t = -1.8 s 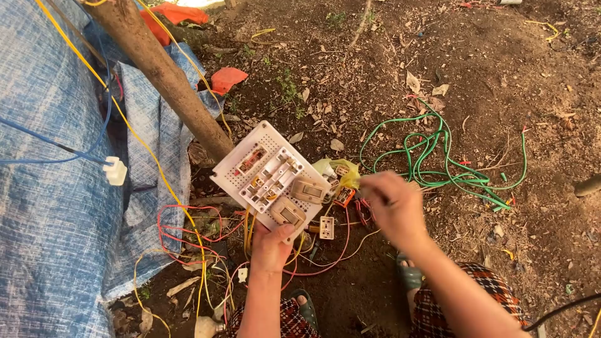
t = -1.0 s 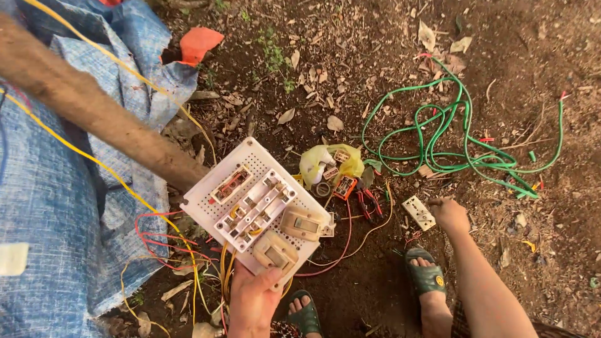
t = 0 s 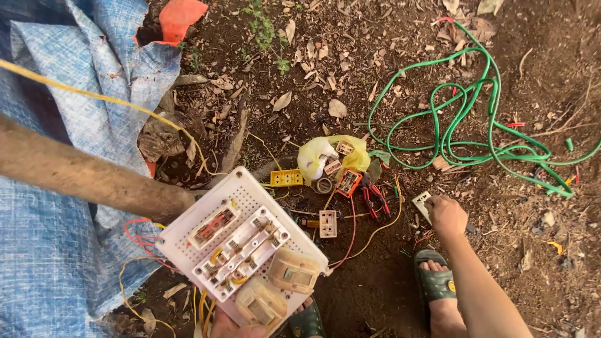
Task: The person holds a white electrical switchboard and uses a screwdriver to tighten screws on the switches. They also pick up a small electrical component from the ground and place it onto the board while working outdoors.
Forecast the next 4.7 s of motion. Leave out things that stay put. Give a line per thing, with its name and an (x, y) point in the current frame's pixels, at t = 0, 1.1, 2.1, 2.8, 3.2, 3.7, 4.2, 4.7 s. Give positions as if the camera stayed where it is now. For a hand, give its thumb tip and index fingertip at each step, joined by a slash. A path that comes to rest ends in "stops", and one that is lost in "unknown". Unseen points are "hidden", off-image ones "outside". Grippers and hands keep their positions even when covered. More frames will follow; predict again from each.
white electrical switchboard: (242, 253) (263, 320) (276, 300) (275, 291) (281, 287) (289, 294) (295, 289) (296, 286)
black-handled screwdriver: hidden outside outside outside (433, 298) outside outside outside
left hand: (258, 332)/(234, 272) outside/(282, 337) outside/(291, 312) outside/(282, 287) (283, 334)/(283, 280) outside/(293, 288) outside/(300, 286) outside/(302, 284)
right hand: (428, 202)/(431, 208) outside outside outside (443, 292)/(451, 242) outside outside outside

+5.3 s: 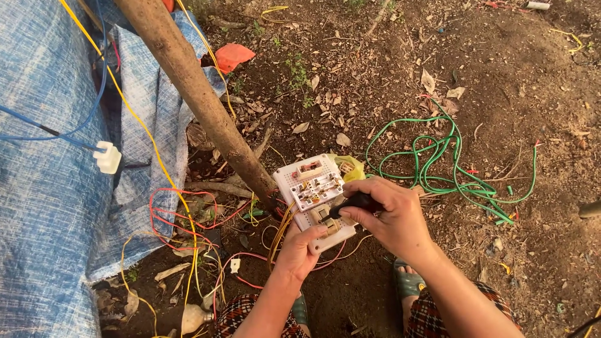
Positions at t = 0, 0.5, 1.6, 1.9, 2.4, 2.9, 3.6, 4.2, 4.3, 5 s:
right hand: (343, 214)/(345, 190) (344, 214)/(347, 191) (344, 221)/(337, 198) (342, 222)/(335, 199) (340, 217)/(344, 201) (344, 214)/(342, 197) (348, 215)/(348, 196) (350, 213)/(346, 197) (348, 213)/(349, 196) (345, 219)/(344, 203)

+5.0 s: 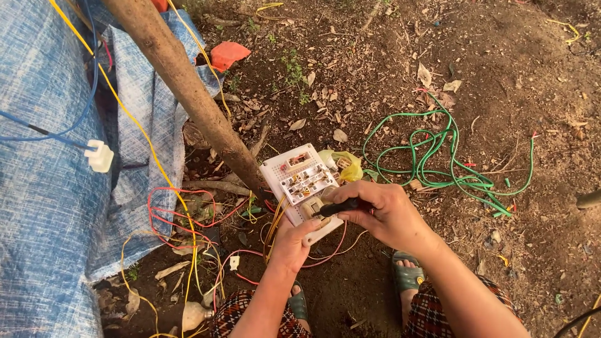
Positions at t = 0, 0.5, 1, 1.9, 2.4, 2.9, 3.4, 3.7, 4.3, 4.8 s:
white electrical switchboard: (304, 192) (301, 190) (302, 192) (301, 189) (300, 188) (302, 189) (300, 188) (294, 186) (303, 184) (268, 220)
black-handled screwdriver: (338, 207) (339, 207) (341, 206) (336, 208) (337, 204) (337, 204) (404, 173) (488, 167) (416, 208) hidden
left hand: (321, 225)/(305, 202) (321, 223)/(305, 199) (321, 222)/(304, 199) (321, 221)/(303, 197) (319, 221)/(301, 197) (321, 222)/(303, 198) (315, 221)/(301, 191) (298, 221)/(291, 192) (301, 216)/(294, 192) (263, 254)/(252, 234)
right hand: (340, 217)/(339, 201) (343, 219)/(348, 199) (342, 217)/(344, 193) (346, 216)/(348, 197) (345, 212)/(343, 198) (342, 214)/(346, 194) (429, 147)/(434, 138) (491, 135)/(489, 128) (415, 207)/(412, 203) (407, 205)/(401, 200)

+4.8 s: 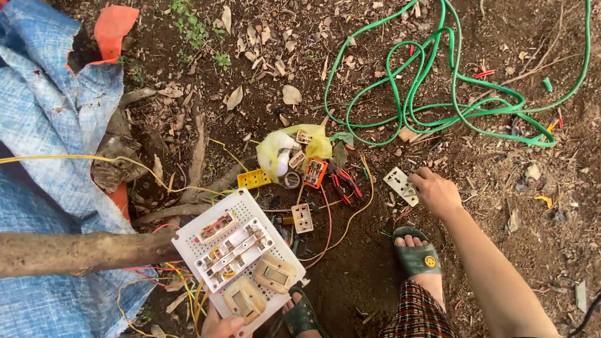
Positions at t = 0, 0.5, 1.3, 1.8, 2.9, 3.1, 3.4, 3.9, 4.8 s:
white electrical switchboard: (239, 260) (238, 253) (232, 260) (239, 298) outside (220, 337) (224, 334) outside outside
black-handled screwdriver: hidden hidden (415, 187) outside outside outside outside outside outside
left hand: (234, 320)/(227, 279) (237, 310)/(230, 268) (230, 319)/(224, 273) outside/(238, 305) outside outside outside/(235, 334) outside/(228, 332) outside/(225, 336)
right hand: (420, 185)/(412, 178) (419, 182)/(418, 179) (411, 184)/(411, 183) outside outside outside outside outside outside

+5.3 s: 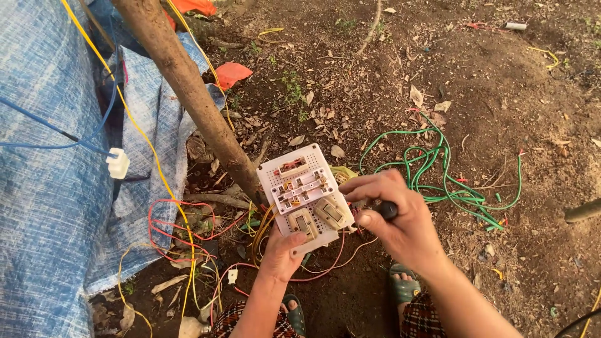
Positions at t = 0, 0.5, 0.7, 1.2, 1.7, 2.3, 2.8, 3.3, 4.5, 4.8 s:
black-handled screwdriver: (377, 208) (347, 207) (344, 208) (340, 208) (335, 201) (332, 204) (325, 206) (325, 204) (339, 201) (336, 204)
left hand: (303, 239)/(299, 206) (306, 236)/(303, 205) (308, 236)/(305, 206) (310, 230)/(297, 208) (312, 231)/(299, 207) (310, 233)/(296, 208) (305, 232)/(293, 210) (304, 231)/(292, 208) (314, 234)/(298, 208) (315, 233)/(299, 207)
right hand: (347, 222)/(347, 203) (330, 215)/(328, 201) (321, 219)/(321, 205) (317, 218)/(319, 205) (323, 214)/(318, 183) (323, 216)/(317, 192) (322, 217)/(318, 198) (320, 212)/(318, 192) (330, 213)/(330, 190) (331, 215)/(335, 195)

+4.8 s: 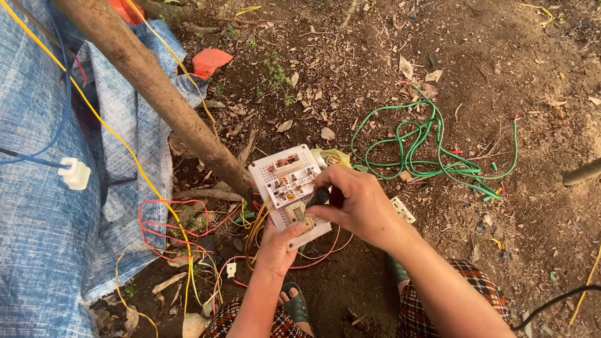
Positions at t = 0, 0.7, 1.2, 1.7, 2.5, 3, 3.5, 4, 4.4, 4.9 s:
white electrical switchboard: (293, 195) (292, 196) (292, 196) (286, 193) (278, 187) (277, 187) (269, 186) (275, 182) stops
left hand: (305, 227)/(288, 202) (305, 226)/(289, 200) (303, 227)/(287, 202) (299, 225)/(281, 200) (298, 222)/(278, 196) (297, 223)/(277, 196) (292, 220)/(270, 193) (296, 225)/(276, 193) stops
right hand: (314, 210)/(316, 189) (313, 211)/(313, 190) (312, 204)/(307, 187) (307, 202)/(306, 184) (309, 207)/(315, 189) (311, 206)/(312, 189) (311, 208)/(304, 187) (314, 210)/(313, 195) (313, 218)/(312, 200) (310, 218)/(316, 200)

